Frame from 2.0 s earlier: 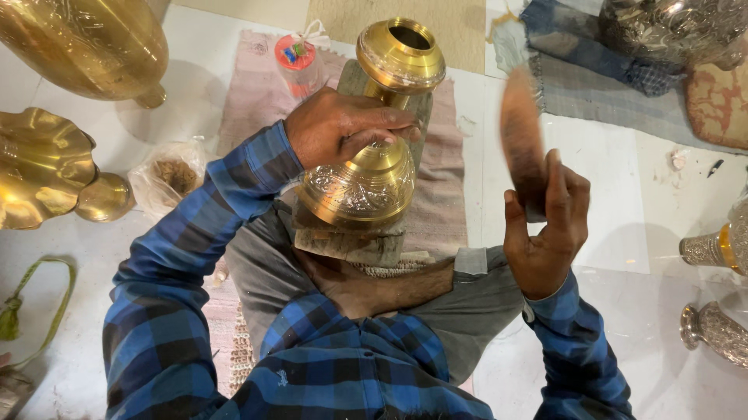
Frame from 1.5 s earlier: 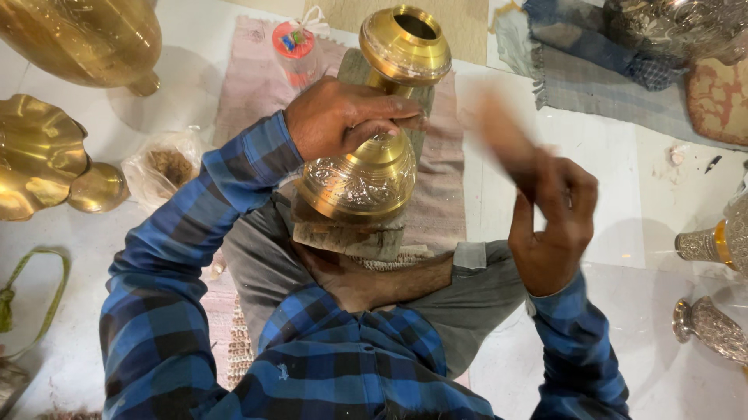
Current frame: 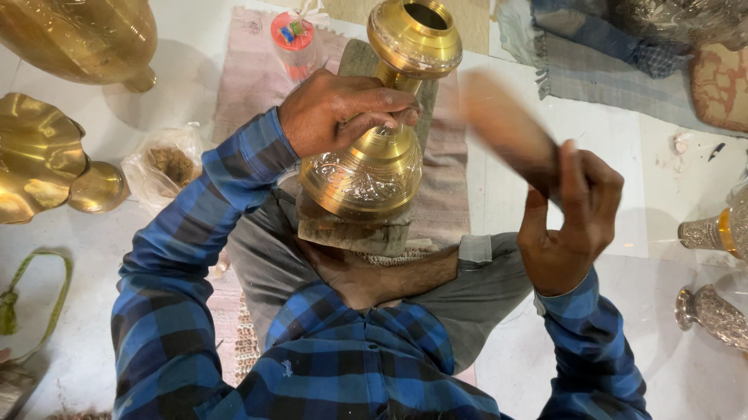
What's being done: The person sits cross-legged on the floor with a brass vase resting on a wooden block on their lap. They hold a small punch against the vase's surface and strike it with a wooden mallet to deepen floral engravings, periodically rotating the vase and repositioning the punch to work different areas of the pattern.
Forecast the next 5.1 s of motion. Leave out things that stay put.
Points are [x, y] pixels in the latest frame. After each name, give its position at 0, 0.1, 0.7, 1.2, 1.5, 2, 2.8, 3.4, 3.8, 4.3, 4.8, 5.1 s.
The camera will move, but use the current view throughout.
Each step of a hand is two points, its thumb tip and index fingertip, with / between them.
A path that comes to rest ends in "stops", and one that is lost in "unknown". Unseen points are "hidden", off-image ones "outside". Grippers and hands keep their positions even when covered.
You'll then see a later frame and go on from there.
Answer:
flat wooden mallet: [520, 142] [486, 141] [503, 149] [511, 113] [511, 106] [520, 96] [503, 116] [545, 106] [542, 108] [555, 111] [551, 134] [508, 125]
small metal punch: [397, 117] [396, 115] [392, 109] [405, 116] [404, 109] [402, 105] [404, 109] [411, 107] [413, 106] [415, 107] stops
left hand: [389, 124]/[410, 97] [390, 124]/[411, 100] [386, 122]/[385, 90] [404, 131]/[415, 102] [400, 126]/[410, 87] [397, 125]/[408, 80] [401, 124]/[411, 80] [400, 122]/[414, 81] [403, 121]/[418, 83] [402, 123]/[418, 84] [406, 128]/[426, 86] [408, 128]/[429, 88]
right hand: [541, 184]/[555, 142] [539, 185]/[546, 144] [524, 196]/[546, 160] [541, 165]/[559, 121] [539, 158]/[552, 113] [536, 146]/[562, 104] [544, 156]/[547, 117] [548, 158]/[560, 113] [547, 160]/[567, 116] [550, 165]/[564, 124] [548, 164]/[571, 120] [543, 167]/[566, 124]

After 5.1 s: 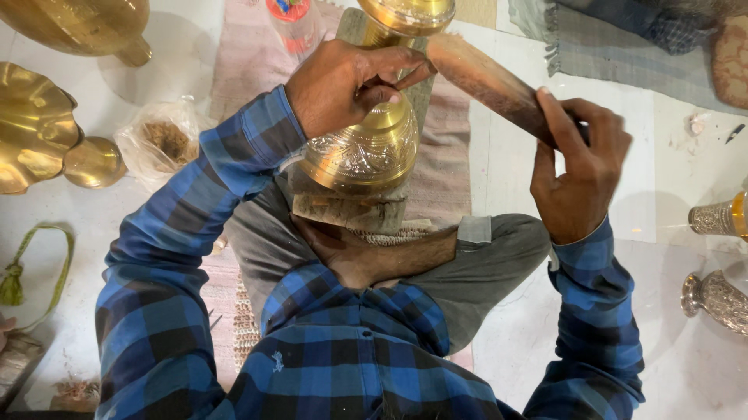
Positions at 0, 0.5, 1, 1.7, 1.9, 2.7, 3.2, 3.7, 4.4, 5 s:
engraved brass vase with long neck: [380, 104] [380, 104] [380, 104] [380, 104] [380, 104] [380, 104] [380, 104] [380, 104] [367, 90] [374, 93]
flat wooden mallet: [505, 93] [500, 95] [499, 95] [496, 95] [544, 86] [487, 97] [486, 96] [477, 94] [414, 165] [432, 134]
small metal punch: [410, 78] [407, 82] [405, 82] [402, 82] [403, 81] [392, 82] [390, 83] [389, 83] [296, 33] [280, 82]
left hand: [400, 98]/[422, 53] [396, 100]/[417, 54] [389, 99]/[417, 53] [384, 94]/[410, 57] [386, 98]/[409, 66] [379, 97]/[404, 67] [373, 93]/[399, 62] [370, 90]/[388, 66] [301, 22]/outside [303, 86]/[282, 68]
right hand: [541, 139]/[564, 90] [539, 140]/[564, 93] [541, 141]/[564, 98] [538, 143]/[566, 94] [536, 141]/[553, 95] [533, 137]/[544, 91] [536, 135]/[540, 96] [531, 143]/[527, 102] [390, 181]/[408, 161] [414, 145]/[418, 124]

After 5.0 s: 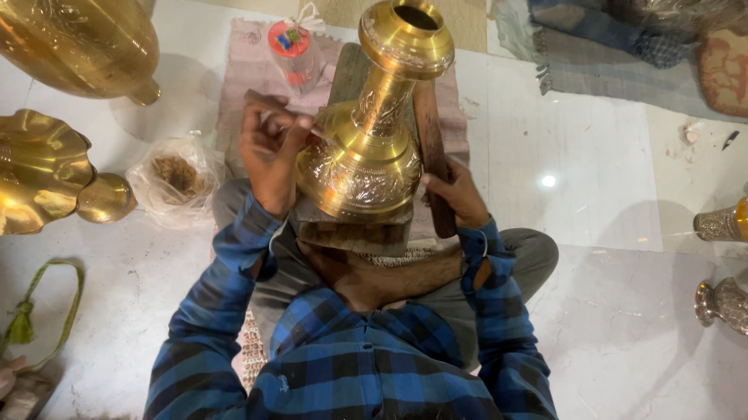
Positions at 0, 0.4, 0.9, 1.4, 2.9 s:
flat wooden mallet: [434, 157] [530, 119] [532, 96] [529, 97] [453, 204]
small metal punch: [286, 117] [397, 112] [402, 109] [397, 106] hidden
left hand: [308, 119]/[288, 103] [391, 132]/[403, 97] [392, 129]/[407, 83] [388, 126]/[395, 83] unknown
right hand: [416, 169]/[419, 148] [508, 172]/[536, 125] [531, 151]/[558, 98] [536, 153]/[548, 106] [427, 185]/[421, 174]

